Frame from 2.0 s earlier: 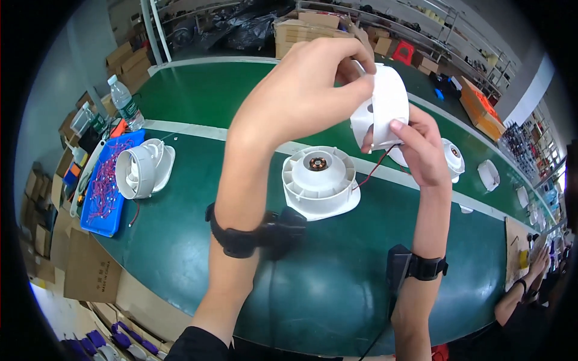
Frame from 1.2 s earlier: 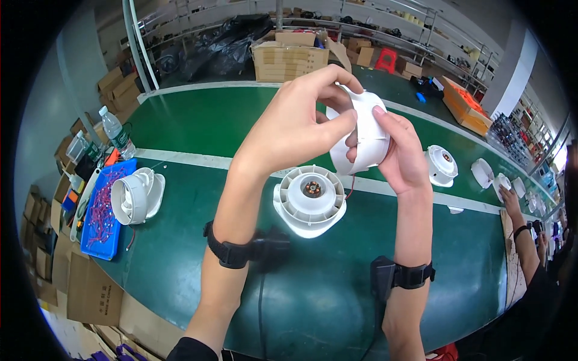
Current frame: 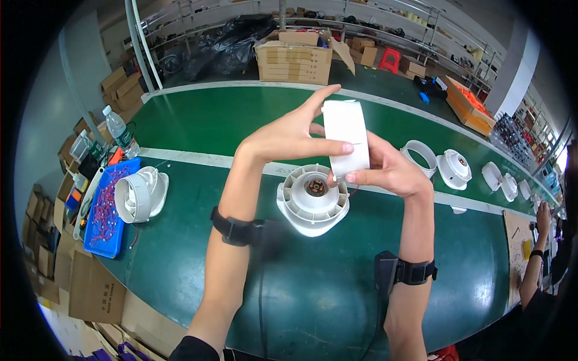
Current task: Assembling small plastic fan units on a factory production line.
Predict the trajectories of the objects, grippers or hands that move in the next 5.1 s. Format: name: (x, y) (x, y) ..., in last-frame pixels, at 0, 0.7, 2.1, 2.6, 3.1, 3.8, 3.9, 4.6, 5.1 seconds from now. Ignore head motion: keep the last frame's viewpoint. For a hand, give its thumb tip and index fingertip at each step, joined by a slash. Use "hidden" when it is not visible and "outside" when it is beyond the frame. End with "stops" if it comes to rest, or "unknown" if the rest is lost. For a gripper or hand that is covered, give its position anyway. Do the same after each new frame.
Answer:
white plastic ring shroud with wire: (346, 138) (367, 150) (346, 158) (373, 166) (377, 176) (383, 168) (388, 138) (377, 145) (394, 131)
left hand: (350, 150)/(337, 92) (374, 151)/(369, 105) (361, 142)/(356, 121) (338, 128)/(345, 122) (355, 145)/(373, 135) (359, 153)/(364, 135) (356, 139)/(358, 129) (367, 149)/(362, 158) (341, 207)/(343, 158)
right hand: (348, 178)/(334, 130) (388, 114)/(356, 122) (373, 108)/(324, 135) (392, 159)/(354, 155) (392, 148)/(357, 154) (420, 127)/(379, 147) (438, 120)/(391, 114) (390, 115)/(377, 121) (407, 118)/(392, 116)

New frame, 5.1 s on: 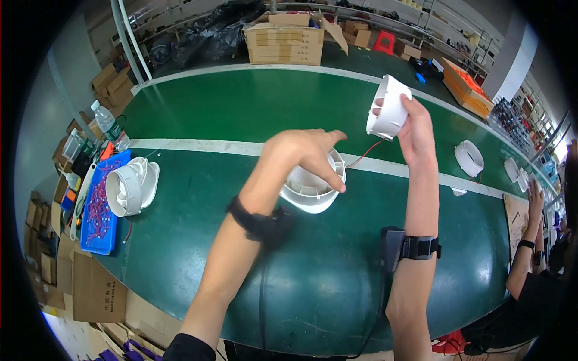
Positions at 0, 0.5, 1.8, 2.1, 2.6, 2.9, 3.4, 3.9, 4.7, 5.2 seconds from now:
white plastic ring shroud with wire: (389, 107) (407, 100) (345, 154) (345, 154) (345, 154) (345, 154) (366, 147) (374, 158) (393, 156) (378, 107)
white fan base with motor: (312, 180) (327, 172) (298, 129) (299, 130) (300, 132) (304, 134) (309, 141) (316, 155) (302, 107) (291, 120)
left hand: (336, 188)/(337, 137) (337, 186)/(335, 136) (265, 88)/(299, 98) (270, 88)/(302, 99) (274, 86)/(307, 99) (276, 87)/(306, 103) (292, 97)/(318, 114) (295, 101)/(316, 119) (310, 98)/(292, 79) (300, 126)/(274, 92)
right hand: (403, 95)/(387, 93) (429, 92)/(414, 84) (320, 115)/(319, 100) (316, 112)/(314, 100) (340, 112)/(328, 104) (362, 99)/(355, 86) (367, 112)/(366, 122) (359, 115)/(357, 115) (409, 94)/(407, 97) (385, 118)/(374, 115)

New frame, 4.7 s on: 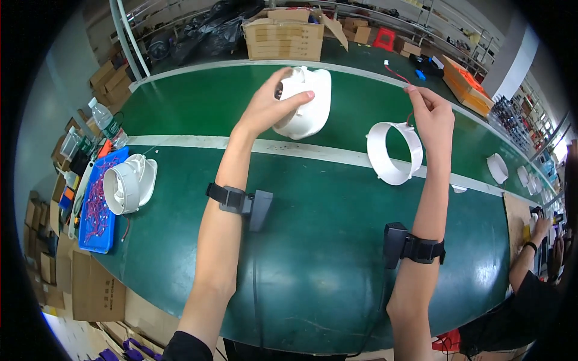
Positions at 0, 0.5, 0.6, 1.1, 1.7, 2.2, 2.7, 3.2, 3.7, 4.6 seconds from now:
white plastic ring shroud with wire: (395, 153) (379, 103) (377, 118) (402, 128) stops
white fan base with motor: (303, 102) (292, 116) (300, 116) (369, 118) (402, 133) stops
white plastic ring shroud with wire: (121, 189) (121, 189) (121, 189) (121, 189) (121, 189) (121, 189) (121, 189) (119, 182) (171, 146) (229, 94)
white fan base with motor: (144, 179) (144, 179) (144, 179) (144, 179) (144, 179) (144, 179) (141, 179) (139, 179) (201, 158) (263, 106)
left hand: (311, 94)/(292, 75) (300, 122)/(273, 88) (298, 125)/(272, 89) (287, 125)/(265, 98) (269, 122)/(259, 103) (291, 108)/(287, 123) (202, 129)/(204, 115) (127, 197)/(119, 167) (185, 176)/(192, 163) (256, 103)/(257, 92)
right hand: (411, 90)/(409, 93) (386, 114)/(375, 111) (375, 132)/(366, 130) (360, 144)/(348, 139) (351, 137)/(343, 137) (386, 129)/(393, 154) (371, 138)/(364, 134) (349, 142)/(343, 138) (360, 143)/(351, 137) (360, 139)/(351, 136)

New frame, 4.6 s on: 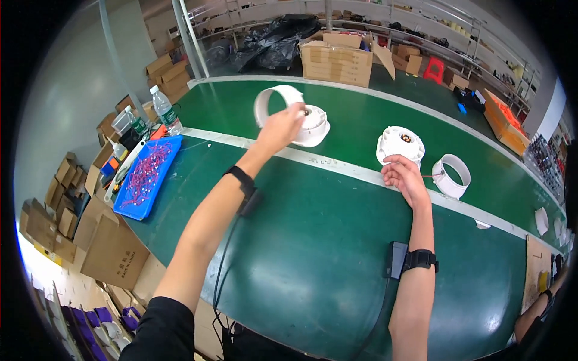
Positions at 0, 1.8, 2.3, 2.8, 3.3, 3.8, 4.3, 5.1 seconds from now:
white plastic ring shroud with wire: (278, 107) (254, 116) (254, 116) hidden hidden hidden hidden hidden
left hand: (301, 119)/(303, 109) (270, 192)/(283, 168) (180, 340)/(178, 332) (149, 324)/(148, 317) unknown
right hand: (391, 164)/(383, 160) (435, 159)/(430, 156) (177, 184)/(171, 186) (114, 251)/(117, 250) unknown

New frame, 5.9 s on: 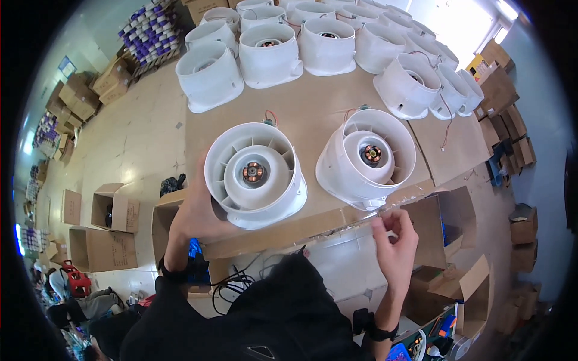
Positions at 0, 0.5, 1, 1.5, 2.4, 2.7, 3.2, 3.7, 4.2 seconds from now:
white fan unit with shroud: (256, 176) (230, 215) (239, 217) (250, 216) (284, 215) (300, 221) (338, 231) (399, 313) outside
white plastic ring shroud with wire: (376, 151) (376, 151) (376, 151) (376, 151) (386, 192) (389, 205) (437, 250) outside outside
white fan base with motor: (361, 167) (361, 167) (361, 167) (361, 167) (372, 202) (376, 213) (410, 245) (419, 353) outside
left hand: (253, 225)/(226, 143) (230, 258)/(181, 186) (245, 264)/(186, 197) (264, 252)/(190, 197) (281, 251)/(238, 172) (286, 260)/(249, 184) (299, 276)/(292, 212) (356, 313)/(389, 283) outside
right hand: (374, 219)/(381, 220) (379, 207)/(367, 227) (376, 214)/(382, 199) (374, 230)/(376, 223) (376, 234)/(374, 213) (379, 244)/(378, 221) (401, 278)/(408, 255) outside/(411, 358) outside

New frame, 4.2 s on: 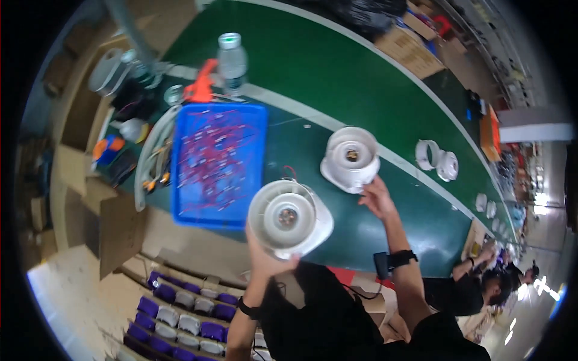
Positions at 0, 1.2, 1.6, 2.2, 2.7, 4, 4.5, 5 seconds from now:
white fan unit with shroud: (289, 219) (298, 201) (301, 203) (295, 205) (295, 204) (297, 203) (295, 185) hidden
white plastic ring shroud with wire: (352, 152) (343, 146) (342, 94) (378, 125) (397, 116) (313, 72) (305, 70) hidden
white fan base with motor: (350, 165) (330, 147) (318, 96) (328, 87) (337, 88) (350, 106) (350, 106) hidden
left hand: (299, 253)/(256, 213) (301, 222)/(273, 197) (303, 226)/(277, 197) (299, 228)/(273, 199) (298, 230)/(271, 198) (299, 227)/(273, 196) (302, 208)/(268, 184) outside/(160, 346)
right hand: (365, 185)/(362, 170) (356, 149)/(354, 150) (342, 106)/(341, 107) (392, 123)/(397, 111) (339, 102)/(344, 81) (327, 89)/(319, 79) (336, 172)/(334, 173) (182, 297)/(192, 291)

